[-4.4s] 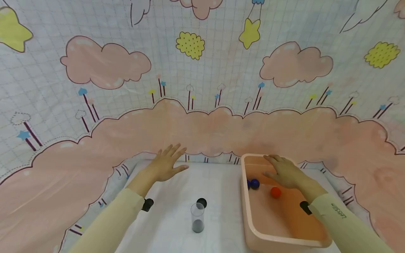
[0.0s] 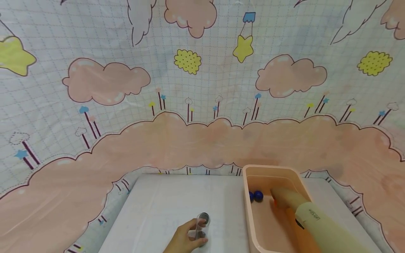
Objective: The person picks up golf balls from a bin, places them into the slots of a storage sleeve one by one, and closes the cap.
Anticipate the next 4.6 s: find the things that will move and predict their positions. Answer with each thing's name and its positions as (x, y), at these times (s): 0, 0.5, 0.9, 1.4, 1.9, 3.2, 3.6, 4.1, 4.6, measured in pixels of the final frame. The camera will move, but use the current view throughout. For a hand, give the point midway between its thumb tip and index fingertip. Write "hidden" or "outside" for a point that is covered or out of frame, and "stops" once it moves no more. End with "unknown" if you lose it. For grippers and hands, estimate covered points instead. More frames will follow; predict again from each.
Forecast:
clear plastic storage sleeve: (201, 228) (202, 227) (203, 222) (207, 219) (210, 216) (216, 215) stops
orange golf ball: hidden (272, 197) (270, 192) (264, 192) (257, 194) (231, 204) stops
left hand: (202, 229) (203, 229) (204, 225) (206, 222) (208, 220) (215, 219) stops

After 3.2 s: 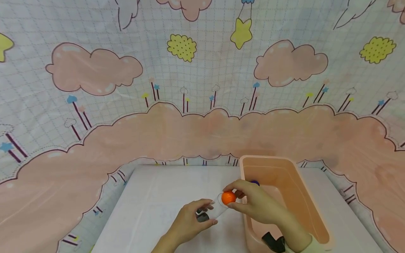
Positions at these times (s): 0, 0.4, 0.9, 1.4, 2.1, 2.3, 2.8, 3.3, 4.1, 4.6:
clear plastic storage sleeve: (213, 208) (214, 207) (213, 207) (213, 207) (213, 207) (212, 207) (212, 206) (209, 205) (201, 207) (201, 211)
orange golf ball: (228, 198) (226, 197) (226, 197) (225, 198) (210, 210) (206, 213) (205, 212) (202, 212) (197, 215) (198, 218)
left hand: (212, 212) (213, 210) (212, 209) (212, 209) (212, 209) (212, 209) (210, 208) (207, 208) (201, 209) (200, 213)
right hand: (221, 200) (220, 199) (219, 199) (219, 199) (219, 199) (218, 200) (218, 200) (221, 198) (242, 186) (252, 180)

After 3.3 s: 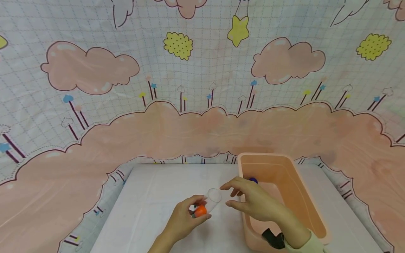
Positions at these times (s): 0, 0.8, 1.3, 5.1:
clear plastic storage sleeve: (207, 204) (200, 206) (200, 210) (199, 217)
orange golf ball: (201, 211) (195, 214) (197, 217) (195, 224)
left hand: (205, 206) (199, 208) (199, 212) (198, 218)
right hand: (220, 197) (240, 184) (250, 178) (248, 186)

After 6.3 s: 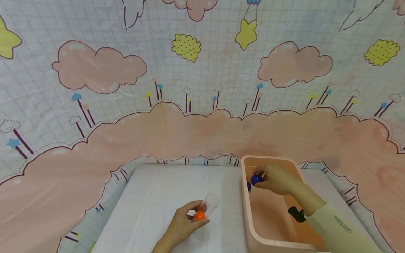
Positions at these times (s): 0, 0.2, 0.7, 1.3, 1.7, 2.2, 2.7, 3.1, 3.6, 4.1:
blue golf ball: (256, 180) (253, 182) (237, 191) (224, 198) (223, 198) (215, 206) (210, 210) stops
left hand: (203, 211) (204, 210) (208, 211) (210, 210) (211, 209) (210, 210) stops
right hand: (249, 181) (246, 184) (230, 193) (218, 200) (217, 200) (215, 201) (216, 200) (221, 194) (235, 185) (247, 177)

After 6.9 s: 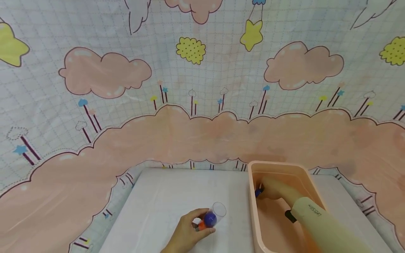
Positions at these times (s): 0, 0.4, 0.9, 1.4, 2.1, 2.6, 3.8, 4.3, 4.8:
clear plastic storage sleeve: (211, 218) (211, 217) (212, 216) (212, 219) (198, 220) (188, 221) (197, 223) (202, 223) (204, 224)
orange golf ball: (202, 225) (203, 225) (204, 224) (204, 226) (192, 230) (184, 231) hidden hidden (199, 233)
blue golf ball: (210, 219) (211, 219) (212, 218) (212, 220) (197, 222) (188, 223) (197, 225) (201, 226) (203, 227)
blue golf ball: (258, 192) (262, 186) (247, 193) (224, 209) (200, 214) (189, 214) (198, 216) (203, 217) (204, 220)
black round cap: hidden hidden hidden (207, 211) (207, 211) (207, 211) (213, 209) (216, 208) (208, 212)
left hand: (209, 219) (210, 219) (212, 219) (211, 220) (196, 222) (188, 222) (196, 224) (201, 226) (204, 225)
right hand: (251, 194) (254, 189) (240, 195) (217, 212) (207, 208) (205, 212) (206, 204) (209, 206) (205, 215)

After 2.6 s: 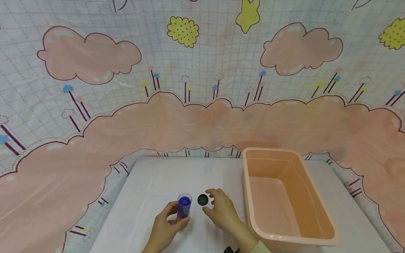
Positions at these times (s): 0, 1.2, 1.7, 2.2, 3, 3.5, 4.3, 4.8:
clear plastic storage sleeve: (184, 209) (193, 210) (197, 211) (199, 212) (200, 213) (199, 213) (198, 209) (198, 208)
orange golf ball: (180, 219) hidden hidden (194, 220) (195, 221) (193, 221) (193, 217) (194, 216)
blue golf ball: (183, 211) (193, 212) (197, 213) (198, 215) (200, 215) (199, 215) (197, 210) (197, 209)
blue golf ball: (184, 202) (193, 204) (198, 204) (199, 207) (202, 209) (201, 209) (200, 203) (200, 202)
black round cap: (202, 200) (208, 197) (211, 196) (203, 201) (206, 202) (205, 203) (205, 196) (205, 194)
left hand: (183, 210) (192, 211) (196, 213) (199, 212) (202, 212) (201, 212) (197, 206) (195, 205)
right hand: (200, 200) (201, 192) (203, 194) (199, 203) (199, 203) (199, 205) (194, 198) (195, 195)

